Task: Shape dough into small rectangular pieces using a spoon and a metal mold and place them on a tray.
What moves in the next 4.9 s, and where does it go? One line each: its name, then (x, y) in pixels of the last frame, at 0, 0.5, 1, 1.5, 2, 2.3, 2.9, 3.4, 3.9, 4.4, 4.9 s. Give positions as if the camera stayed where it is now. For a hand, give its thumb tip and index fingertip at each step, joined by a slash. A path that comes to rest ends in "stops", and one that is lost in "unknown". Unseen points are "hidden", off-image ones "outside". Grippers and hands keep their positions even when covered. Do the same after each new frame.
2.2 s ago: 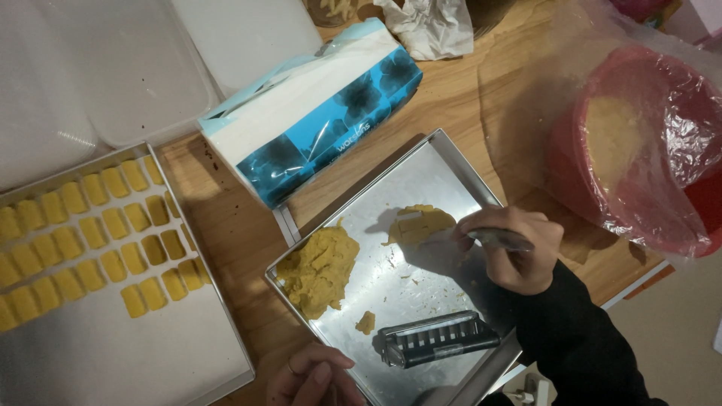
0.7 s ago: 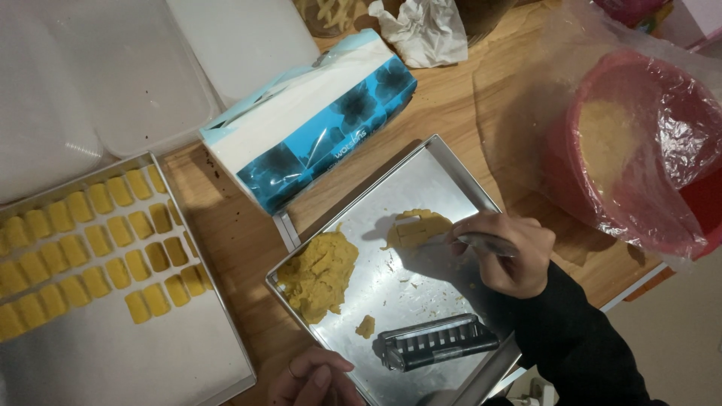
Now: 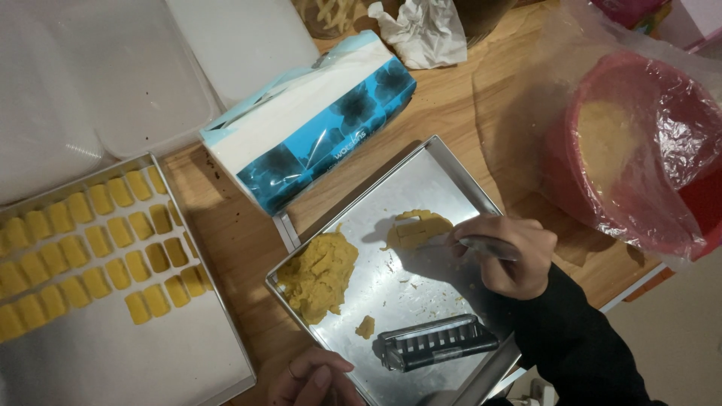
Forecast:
metal spoon: (463, 242) (458, 245) (457, 246) (457, 244) (453, 247) (453, 245) (477, 230) (465, 232) (479, 225) (475, 224) (459, 233)
right hand: (480, 228)/(457, 235) (476, 234)/(454, 237) (474, 234)/(454, 237) (478, 233)/(454, 235) (474, 236)/(449, 240) (470, 233)/(450, 237) (501, 214)/(489, 222) (484, 218)/(472, 210) (497, 200)/(490, 195) (498, 204)/(501, 186) (480, 218)/(488, 195)

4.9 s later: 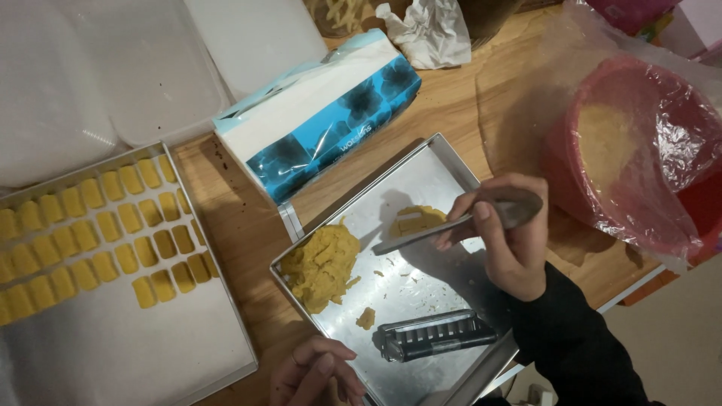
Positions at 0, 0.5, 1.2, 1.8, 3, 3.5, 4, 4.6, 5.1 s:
metal spoon: (460, 224) (497, 204) (492, 214) (422, 216) (496, 215) (488, 217) (484, 217) (481, 219) (502, 211)
right hand: (481, 209)/(490, 188) (525, 173)/(522, 166) (512, 191)/(517, 179) (443, 201)/(440, 190) (521, 189)/(527, 179) (511, 191)/(515, 184) (505, 194)/(512, 186) (499, 199)/(511, 189) (524, 188)/(534, 181)

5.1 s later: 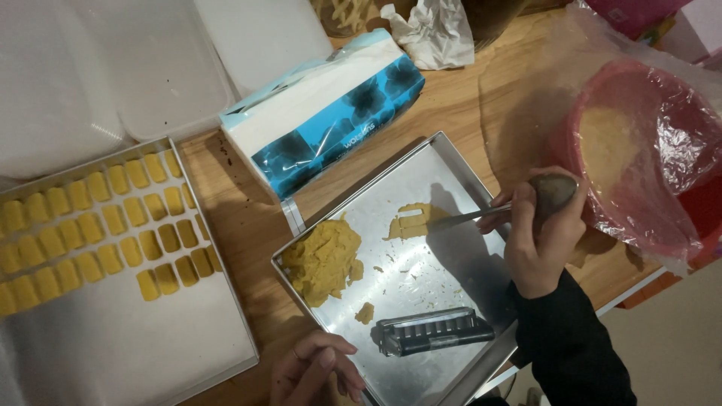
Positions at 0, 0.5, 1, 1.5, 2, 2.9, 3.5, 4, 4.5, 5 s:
metal spoon: (502, 209) (502, 209) (502, 210) (499, 206) (496, 206) (494, 207) (501, 208) (476, 185) (464, 214) (460, 219)
small rectangular yellow dough piece: (413, 227) (413, 227) (414, 226) (413, 227) (412, 227) (414, 230) (429, 256) (400, 241) (398, 282) (400, 291)
left hand: (330, 353)/(351, 355) (330, 353)/(352, 354) (330, 352)/(351, 354) (329, 352)/(350, 352) (329, 352)/(351, 351) (330, 354)/(353, 352) (329, 363)/(353, 357) (398, 320)/(351, 281) (423, 297)/(401, 270) (412, 299)/(399, 276)
right hand: (524, 186)/(535, 180) (523, 189)/(534, 184) (523, 190)/(532, 184) (518, 187)/(525, 182) (514, 188)/(524, 183) (512, 188)/(524, 186) (518, 187)/(521, 175) (492, 164)/(486, 157) (484, 189)/(472, 187) (480, 192)/(467, 190)

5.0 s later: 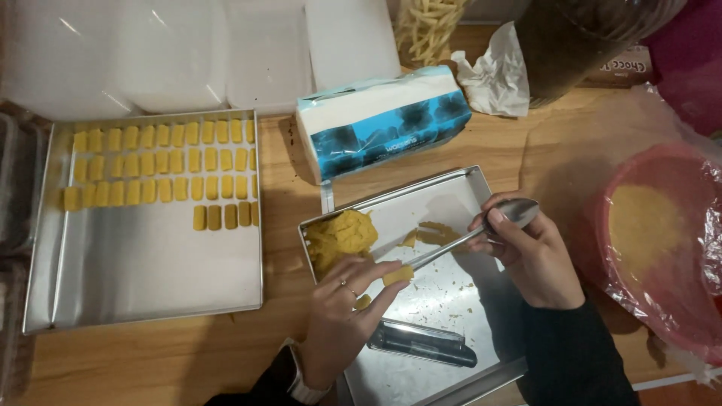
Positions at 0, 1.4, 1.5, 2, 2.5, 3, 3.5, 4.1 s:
metal spoon: (472, 236) (499, 240) (503, 238) (503, 235) (499, 236) (494, 237) (504, 232) (508, 223)
small rectangular yellow dough piece: (397, 275) (455, 306) (461, 306) (467, 306) (468, 305) (464, 305) (460, 298) (453, 270)
left hand: (406, 287)/(400, 262) (438, 335)/(448, 267) (440, 336)/(452, 270) (451, 327)/(465, 281) (463, 325)/(485, 286) (464, 328)/(490, 288) (466, 331)/(484, 261) (450, 314)/(456, 235)
right hand: (495, 216)/(484, 212) (512, 204)/(504, 200) (516, 202)/(507, 196) (511, 200)/(498, 190) (502, 201)/(494, 192) (499, 204)/(490, 194) (514, 197)/(506, 188) (526, 192)/(520, 183)

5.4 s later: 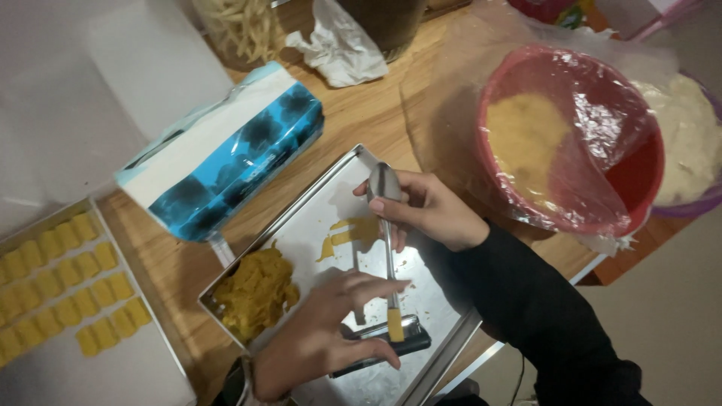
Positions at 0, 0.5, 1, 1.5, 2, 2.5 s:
metal spoon: (387, 237) (393, 194) (385, 193) (388, 191) (391, 190) (383, 214)
small rectangular yellow dough piece: (395, 325) (337, 256) (328, 252) (330, 252) (332, 251) hidden
left hand: (401, 362)/(405, 283) (373, 291)/(340, 231) (338, 263)/(320, 234) (339, 262)/(324, 235) (341, 261)/(326, 233) (325, 258)/(336, 253)
right hand: (372, 205)/(357, 195) (403, 161)/(401, 158) (398, 168)/(394, 163) (401, 162)/(398, 160) (404, 161)/(400, 162) (389, 194)/(380, 183)

